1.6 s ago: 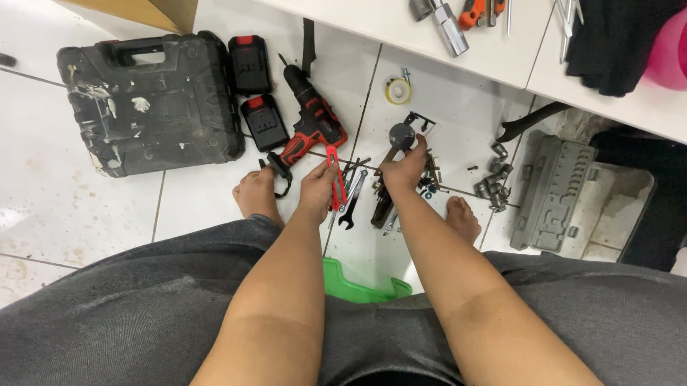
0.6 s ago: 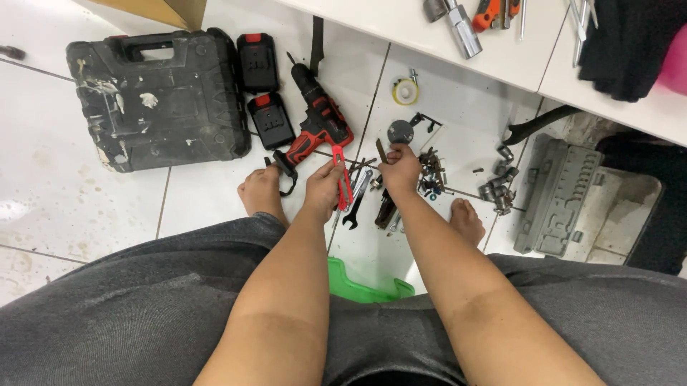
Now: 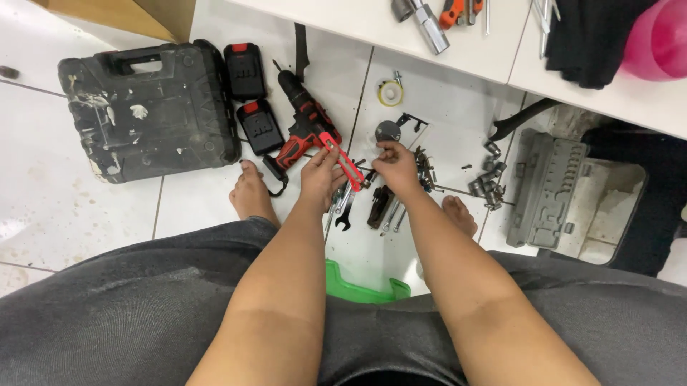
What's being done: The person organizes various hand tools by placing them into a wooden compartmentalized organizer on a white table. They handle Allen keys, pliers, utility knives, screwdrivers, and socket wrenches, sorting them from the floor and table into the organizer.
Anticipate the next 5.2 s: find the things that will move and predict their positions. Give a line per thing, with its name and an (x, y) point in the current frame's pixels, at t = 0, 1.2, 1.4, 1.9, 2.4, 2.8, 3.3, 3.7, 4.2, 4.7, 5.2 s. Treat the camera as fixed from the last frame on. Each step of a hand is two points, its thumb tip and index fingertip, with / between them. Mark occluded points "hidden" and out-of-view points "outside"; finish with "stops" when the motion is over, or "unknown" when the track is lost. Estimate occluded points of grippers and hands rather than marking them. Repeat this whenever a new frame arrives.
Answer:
red utility knife body: (342, 161) (353, 157) (353, 157) (356, 158) (358, 157) (362, 160) stops
rusty utility knife blade: (371, 174) (391, 187) (391, 187) (389, 191) (388, 195) (387, 193) (378, 178) (375, 175) stops
left hand: (336, 146)/(330, 147) (348, 144)/(340, 143) (348, 145)/(339, 144) (354, 145)/(344, 144) (356, 144)/(345, 143) (362, 147)/(351, 144) stops
right hand: (375, 162)/(377, 146) (392, 195)/(398, 174) (392, 196)/(399, 175) (390, 198)/(396, 177) (388, 201)/(394, 177) (386, 200)/(392, 175) (383, 186)/(390, 165) (382, 186)/(388, 164) (384, 189)/(389, 168) (382, 184)/(389, 161) (381, 185)/(388, 162)

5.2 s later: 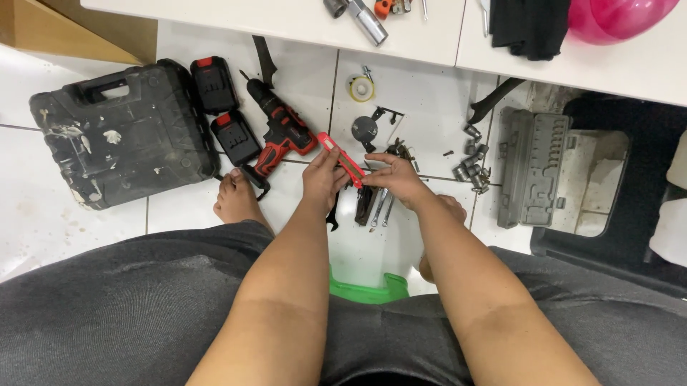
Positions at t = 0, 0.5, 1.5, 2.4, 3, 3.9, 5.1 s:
red utility knife body: (341, 159) (342, 159) (356, 137) (370, 137) (339, 170) (311, 178) (300, 157)
left hand: (338, 146)/(330, 146) (339, 143)/(332, 144) (318, 145)/(320, 146) (320, 152)/(320, 154) (346, 170)/(341, 166) (317, 178)/(310, 174) (304, 157)/(293, 155)
right hand: (360, 181)/(366, 157) (359, 173)/(360, 163) (346, 141)/(351, 137) (354, 140)/(360, 136) (335, 176)/(330, 168) (357, 178)/(355, 170) (347, 181)/(343, 174)

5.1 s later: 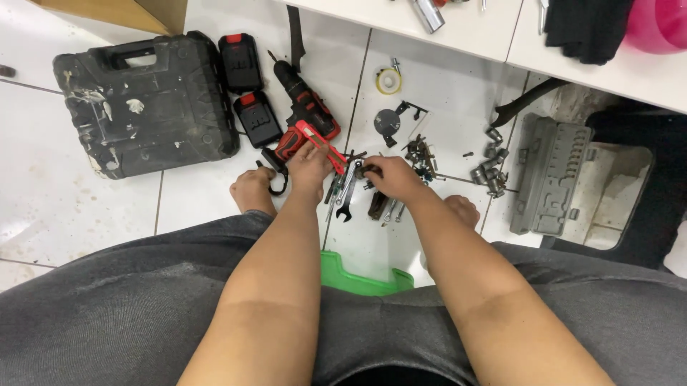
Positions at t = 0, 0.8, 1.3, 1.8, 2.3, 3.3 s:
red utility knife body: (321, 146) (323, 141) (323, 141) (321, 143) (318, 141) (358, 166)
rusty utility knife blade: (367, 168) (361, 163) (356, 157) (359, 159) (362, 157) hidden
left hand: (326, 146)/(314, 143) (327, 141)/(316, 136) (328, 141)/(318, 135) (325, 139)/(315, 135) (322, 140)/(311, 135) (362, 174)/(353, 158)
right hand: (368, 173)/(364, 166) (358, 168)/(356, 161) (354, 162)/(352, 155) (357, 162)/(356, 156) (364, 161)/(364, 153) (353, 156)/(352, 153)

